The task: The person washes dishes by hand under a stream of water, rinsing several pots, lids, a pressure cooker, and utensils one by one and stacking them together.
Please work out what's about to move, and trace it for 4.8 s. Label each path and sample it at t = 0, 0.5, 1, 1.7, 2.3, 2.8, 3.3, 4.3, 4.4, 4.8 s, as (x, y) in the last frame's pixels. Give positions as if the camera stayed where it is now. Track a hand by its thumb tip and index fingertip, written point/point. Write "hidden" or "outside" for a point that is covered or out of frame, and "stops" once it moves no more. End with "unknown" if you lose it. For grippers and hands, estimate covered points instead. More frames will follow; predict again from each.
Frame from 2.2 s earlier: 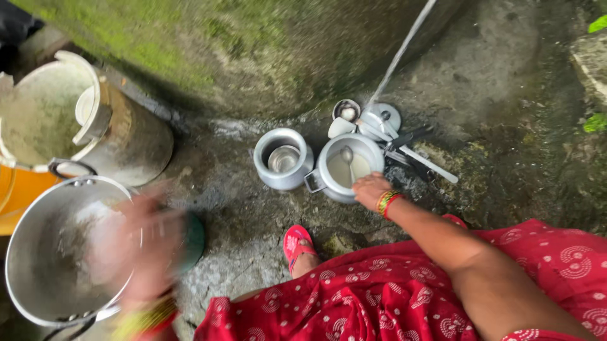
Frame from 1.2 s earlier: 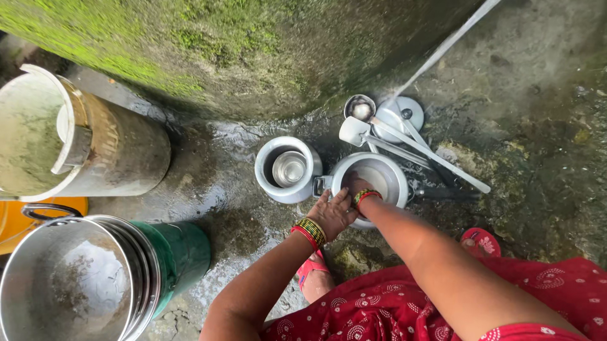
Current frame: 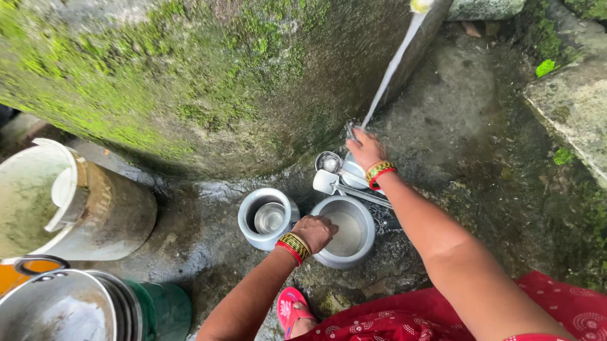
aluminium pressure cooker with black handle: (342, 231) (341, 220) (341, 217) (339, 233) (357, 152) (366, 125) (370, 128) (364, 132) (359, 133) (376, 133)
steel spoon: (352, 132) (376, 193) hidden hidden hidden hidden hidden hidden hidden hidden
left hand: (329, 234)/(333, 230) (329, 254)/(335, 249) (328, 246)/(334, 243) (359, 203)/(334, 211) (316, 179)/(310, 170) (334, 176)/(329, 160) (352, 130)/(341, 105) (377, 81)/(369, 77) (374, 93)/(366, 73) (310, 169)/(332, 147)
right hand: (348, 141)/(356, 137) (385, 199)/(381, 197) (388, 234)/(379, 208) (357, 241)/(355, 226) (394, 150)/(388, 150) (396, 114)/(386, 112) (353, 140)/(358, 132) (353, 157)/(359, 150) (351, 156)/(356, 148) (398, 117)/(396, 113)

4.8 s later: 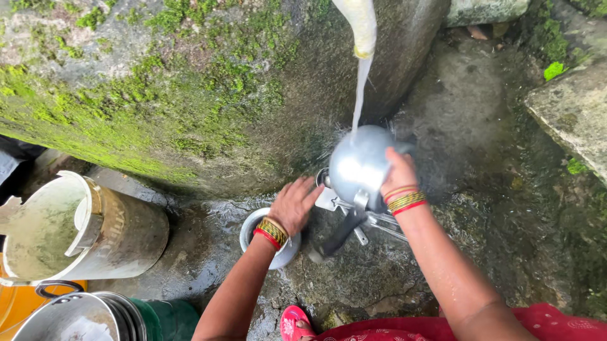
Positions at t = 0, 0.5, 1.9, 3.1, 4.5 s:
aluminium pressure cooker with black handle: (366, 166) (391, 168) (379, 176) (357, 163) (362, 166)
left hand: (301, 205)/(320, 184) (364, 129)/(354, 133) (349, 223)/(342, 210) (338, 228)/(329, 210) (359, 227)/(359, 212)
right hand: (386, 150)/(385, 145) (421, 143)/(403, 137) (343, 178)/(347, 170) (392, 178)/(377, 174) (387, 158)/(396, 149)

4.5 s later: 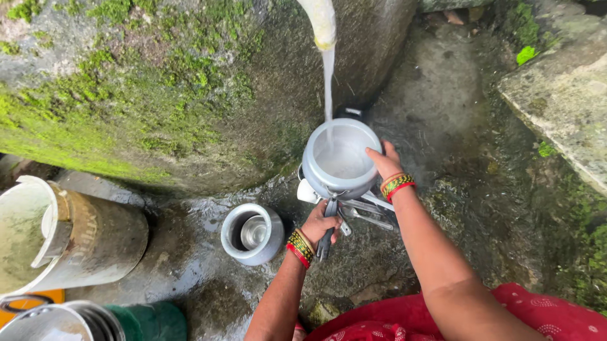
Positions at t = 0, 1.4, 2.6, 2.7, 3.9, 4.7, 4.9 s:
aluminium pressure cooker with black handle: (342, 159) (348, 168) (367, 190) (369, 189) (347, 161) (343, 133) (339, 148)
left hand: (340, 220)/(341, 205) (342, 235)/(338, 213) (330, 211)/(319, 190) (344, 212)/(333, 187) (353, 164)/(357, 157) (337, 161)/(340, 156) (338, 171)/(340, 164)
right hand: (368, 150)/(377, 139) (349, 155)/(355, 156) (369, 202)/(365, 189) (368, 203)/(366, 190) (396, 139)/(377, 142) (380, 113)/(370, 112) (366, 131)/(362, 127)

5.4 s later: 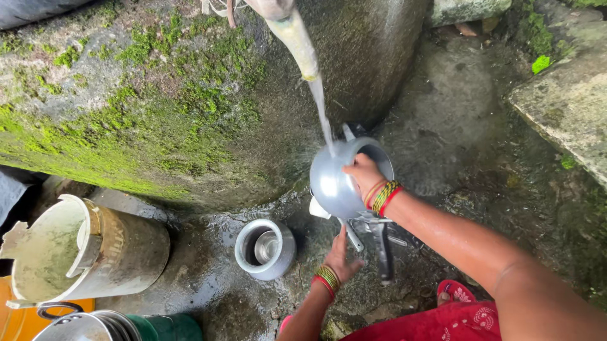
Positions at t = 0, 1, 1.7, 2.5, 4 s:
aluminium pressure cooker with black handle: (350, 178) (365, 170) (356, 184) (333, 198) (350, 189)
left hand: (358, 255)/(338, 228) (352, 121)/(347, 125) (340, 241)/(342, 236) (330, 273)/(332, 255) (337, 258)/(328, 243)
right hand: (342, 168)/(342, 160) (389, 140)/(387, 146) (332, 193)/(339, 188) (332, 159)/(332, 155) (347, 223)/(349, 224)

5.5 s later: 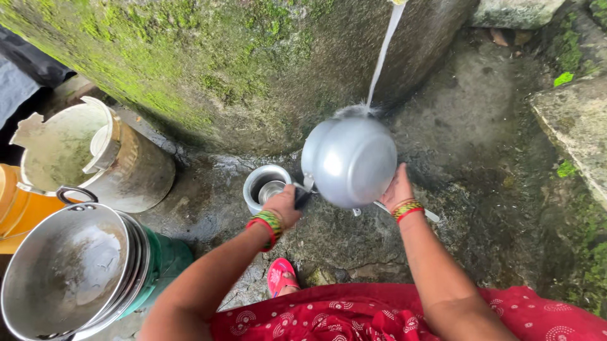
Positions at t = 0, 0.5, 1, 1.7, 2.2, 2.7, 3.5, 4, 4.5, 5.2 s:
aluminium pressure cooker with black handle: (349, 159) (334, 169) (346, 158) (331, 181) (221, 168) (73, 234) (80, 248) stops
small round aluminium pot: (267, 189) (267, 189) (267, 189) (267, 189) (267, 189) (267, 189) (267, 189) (282, 191) (295, 200) (298, 202)
pressure cooker lid: hidden hidden hidden hidden (373, 157) (373, 157) (373, 157) (373, 157) (373, 157) (383, 166)
long steel ladle: hidden hidden hidden hidden hidden (382, 175) (382, 175) (382, 175) (382, 175) (377, 188)
left hand: (297, 212)/(290, 194) (306, 249)/(318, 236) (303, 217)/(301, 192) (268, 228)/(256, 217) (153, 252)/(138, 259) (37, 325)/(4, 340) (23, 335)/outside (273, 214)/(272, 206) (293, 218)/(292, 222) (296, 224)/(298, 225)
right hand: (404, 163)/(382, 161) (358, 150)/(371, 132) (415, 134)/(381, 132) (362, 149)/(342, 150) (243, 151)/(242, 145) (114, 231)/(106, 202) (266, 232)/(258, 225) (369, 214)/(368, 214) (405, 199)/(404, 197) (404, 215)/(403, 213)

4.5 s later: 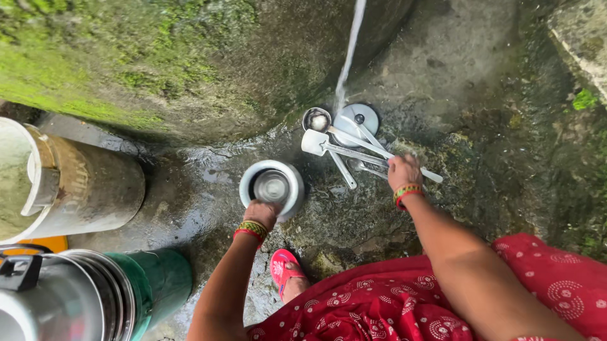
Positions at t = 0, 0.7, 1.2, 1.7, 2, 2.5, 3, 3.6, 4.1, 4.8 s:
small steel bowl: (271, 187) (271, 187) (271, 187) (271, 187) (276, 184) (267, 188) (307, 145) (329, 104) (334, 100) (331, 161)
pressure cooker lid: (357, 124) (363, 129) (376, 129) (374, 130) (381, 133) (376, 135) (383, 130) stops
long steel ladle: (372, 148) (359, 159) (336, 180) stops
left hand: (273, 210)/(274, 213) (278, 217)/(281, 216) (278, 212)/(284, 210) (274, 218)/(279, 216) (287, 196)/(290, 192) (278, 201)/(281, 198) (301, 164)/(309, 159) (349, 127)/(347, 121) (313, 104)/(303, 100) (327, 139)/(316, 144)
right hand: (391, 166)/(390, 163) (392, 182)/(392, 179) (363, 178)/(373, 172) (375, 175)/(383, 173) (380, 178)/(391, 171) (377, 177)/(394, 168) (338, 127)/(330, 126) (343, 95)/(339, 88) (352, 84)/(345, 84) (329, 128)/(326, 119)

